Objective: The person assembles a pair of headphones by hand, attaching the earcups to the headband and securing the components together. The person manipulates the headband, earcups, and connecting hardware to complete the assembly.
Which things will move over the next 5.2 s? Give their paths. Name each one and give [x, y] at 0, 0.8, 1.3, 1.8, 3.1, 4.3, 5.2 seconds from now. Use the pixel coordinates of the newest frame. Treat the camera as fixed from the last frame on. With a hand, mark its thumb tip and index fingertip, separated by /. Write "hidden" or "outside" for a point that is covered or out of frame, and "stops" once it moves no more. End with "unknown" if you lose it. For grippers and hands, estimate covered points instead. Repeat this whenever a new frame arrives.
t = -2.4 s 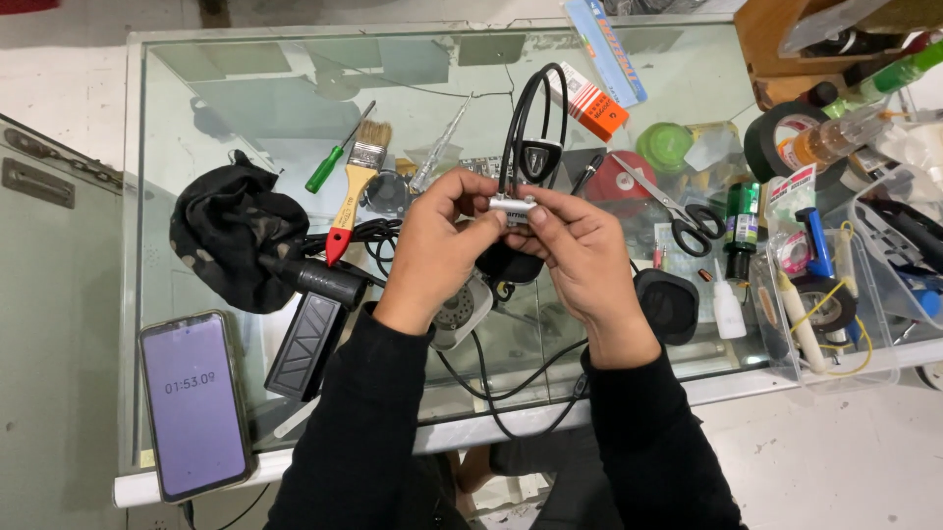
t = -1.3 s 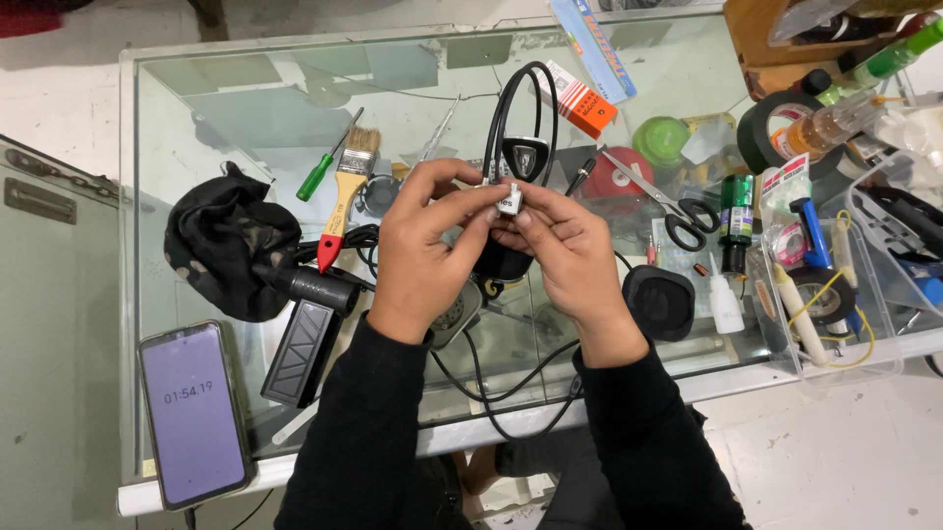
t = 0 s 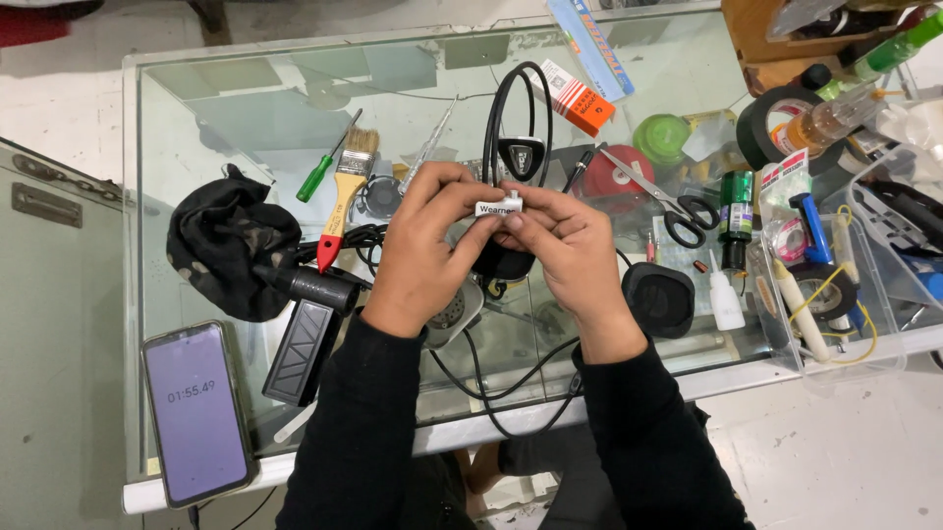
black and silver headphones: [507, 203] [499, 204] [501, 201] [504, 199] [512, 194] [509, 193] [506, 183]
left hand: [492, 212]/[500, 190] [478, 174]/[481, 177] [469, 177]/[480, 162] [480, 174]/[484, 177] [484, 203]/[494, 176] [490, 193]/[501, 218] [474, 176]/[491, 194]
right hand: [514, 217]/[512, 183] [504, 217]/[504, 187] [500, 216]/[502, 187] [501, 213]/[502, 187] [516, 203]/[518, 185] [515, 191]/[522, 183] [496, 140]/[505, 137]

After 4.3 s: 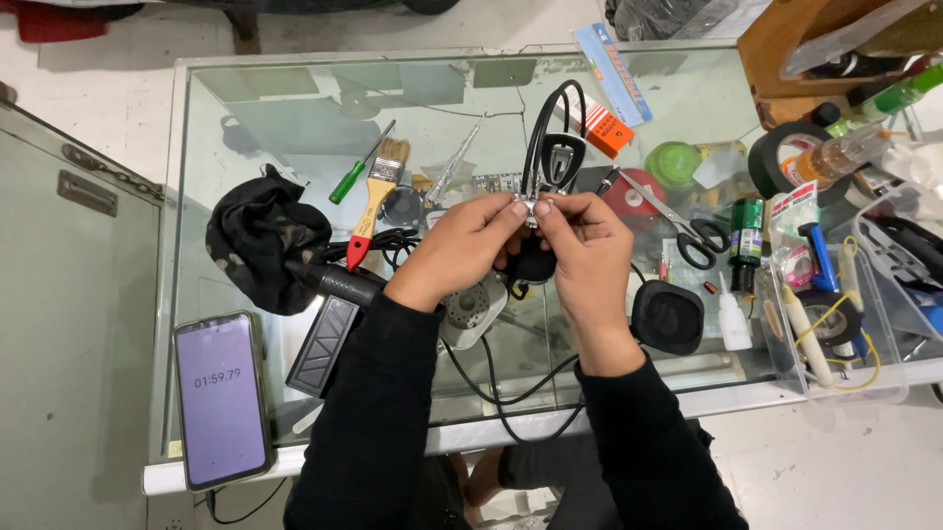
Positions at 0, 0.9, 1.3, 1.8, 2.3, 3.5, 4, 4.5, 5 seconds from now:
black and silver headphones: [535, 206] [533, 197] [532, 196] [529, 189] [533, 188] [529, 189] stops
left hand: [518, 205]/[525, 230] [504, 189]/[518, 206] [504, 183]/[522, 196] [502, 176]/[520, 184] [500, 177]/[520, 182] [500, 178]/[522, 183] [493, 177]/[513, 185] [488, 177]/[508, 186] [498, 174]/[513, 185]
right hand: [541, 204]/[547, 198] [526, 156]/[534, 154] [530, 151]/[535, 153] [520, 146]/[532, 159] [549, 135]/[561, 144] [546, 150]/[551, 151] [536, 146]/[543, 130] [534, 151]/[536, 156] [537, 161]/[540, 169]

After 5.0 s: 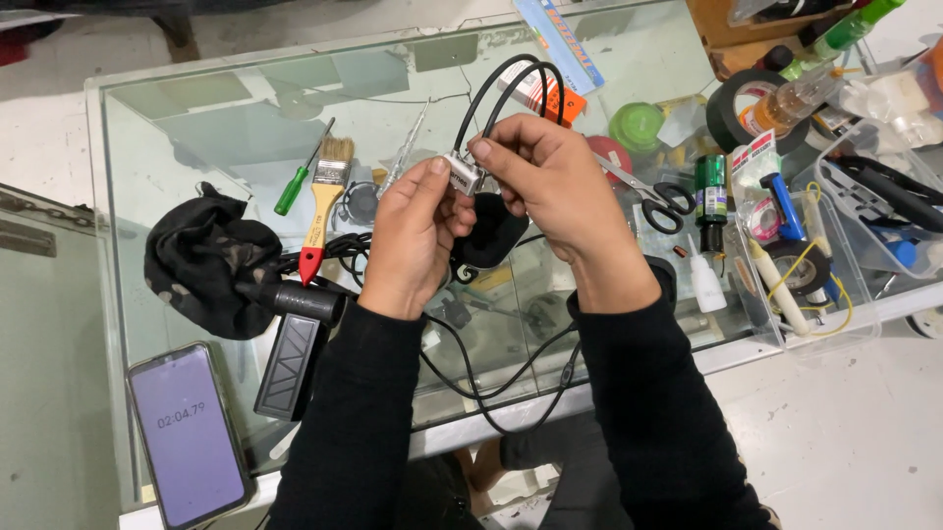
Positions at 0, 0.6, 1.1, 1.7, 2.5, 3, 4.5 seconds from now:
black and silver headphones: [471, 174] [472, 173] [473, 169] [477, 169] [490, 186] [490, 196] [525, 166]
left hand: [442, 162]/[460, 171] [440, 161]/[460, 165] [447, 159]/[468, 162] [452, 160]/[471, 163] [460, 175]/[480, 199] [468, 182]/[466, 234] [482, 210]/[489, 184]
right hand: [478, 144]/[483, 151] [468, 189]/[464, 155] [478, 181]/[468, 151] [487, 160]/[488, 199] [505, 160]/[511, 206] [503, 181]/[531, 218] [495, 218]/[503, 202]

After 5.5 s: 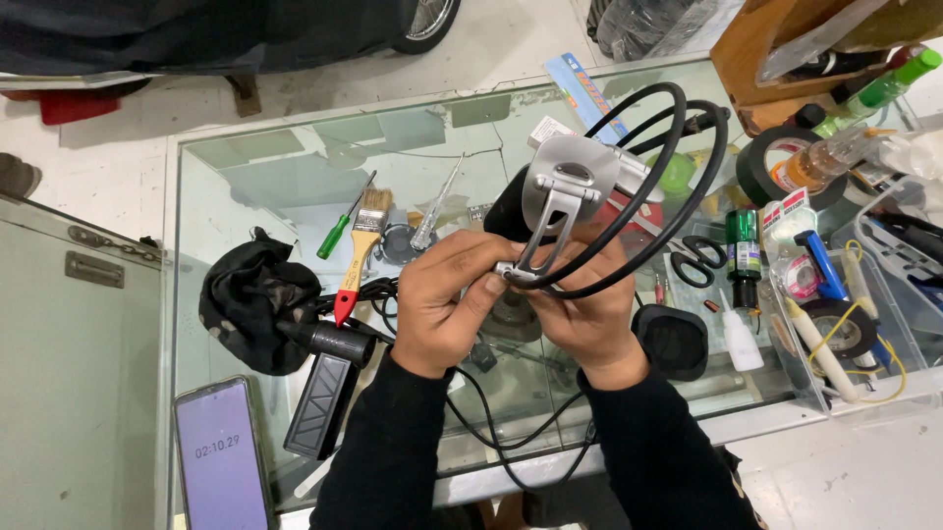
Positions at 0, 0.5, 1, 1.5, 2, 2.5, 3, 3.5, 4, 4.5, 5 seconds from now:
black and silver headphones: [557, 228] [529, 221] [522, 226] [517, 210] [513, 208] [484, 200] [503, 214] [522, 227] [516, 249] [533, 235] [544, 227]
left hand: [500, 267]/[520, 247] [499, 253]/[510, 220] [483, 241]/[502, 209] [499, 249]/[500, 215] [497, 241]/[496, 226] [531, 244]/[524, 238] [553, 260]/[552, 256] [501, 316]/[527, 289] [412, 464]/[440, 435] [453, 451]/[473, 426] [549, 236]/[545, 214]
right hand: [506, 269]/[509, 260] [536, 255]/[534, 264] [533, 234]/[531, 248] [518, 248]/[522, 243] [515, 240]/[518, 227] [542, 248]/[541, 245] [562, 239]/[551, 238] [571, 239]/[560, 224] [566, 251]/[564, 229] [581, 235]/[575, 222] [585, 248]/[593, 215]

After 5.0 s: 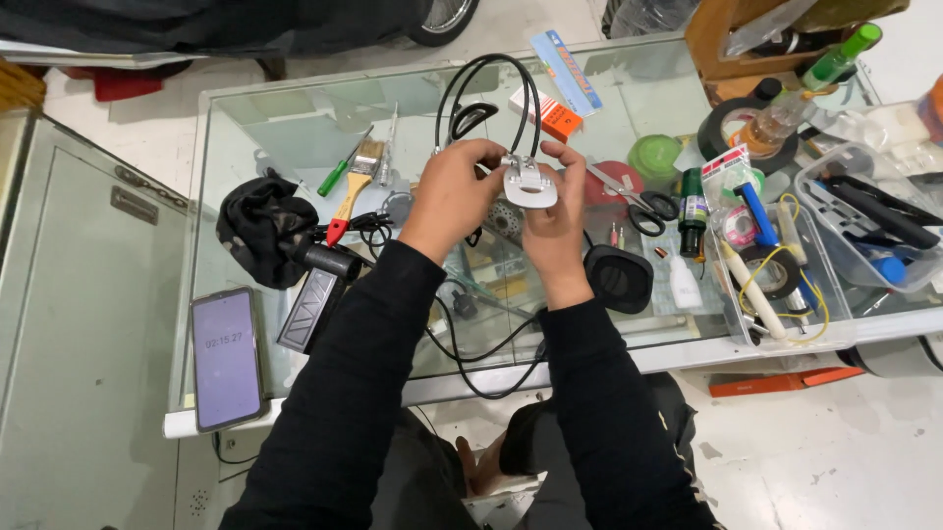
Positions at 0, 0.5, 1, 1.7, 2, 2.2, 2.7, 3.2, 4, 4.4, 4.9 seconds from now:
black and silver headphones: [501, 159] [498, 172] [503, 172] [502, 164] [495, 168] [488, 176] [478, 172] [461, 186] stops
left hand: [504, 167]/[504, 150] [482, 175]/[494, 180] [490, 176]/[495, 165] [470, 146]/[493, 115] [493, 103]/[505, 93] [512, 106]/[480, 122] [459, 125]/[448, 120] [452, 127]/[466, 114] [459, 126]/[439, 152] [477, 122]/[424, 106] [445, 125]/[441, 105]
right hand: [533, 177]/[543, 151] [523, 176]/[509, 165] [515, 179]/[508, 173] [513, 177]/[505, 176] [508, 184]/[501, 176] [497, 196]/[496, 180] [486, 195]/[481, 179] [481, 203]/[474, 192] [482, 202]/[473, 191] [477, 203]/[475, 190] [474, 201]/[471, 189]

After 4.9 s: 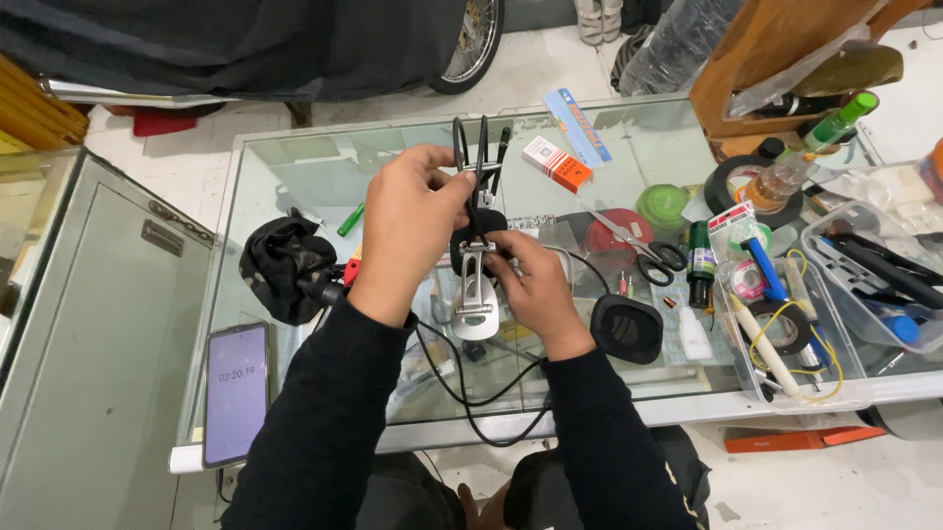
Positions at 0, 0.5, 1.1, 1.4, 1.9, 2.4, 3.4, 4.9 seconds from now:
left hand: [463, 181]/[459, 162] [453, 198]/[468, 194] [415, 248]/[441, 244] [449, 264]/[459, 264] [352, 222]/[351, 210] [378, 322]/[376, 319] [478, 250]/[481, 246] [457, 282]/[462, 271]
right hand: [487, 250]/[484, 238] [499, 250]/[488, 240] [494, 249]/[491, 242] [502, 245]/[501, 245] [489, 249]/[491, 243] [488, 248]/[486, 251] [498, 240]/[507, 249] [502, 239]/[508, 251]

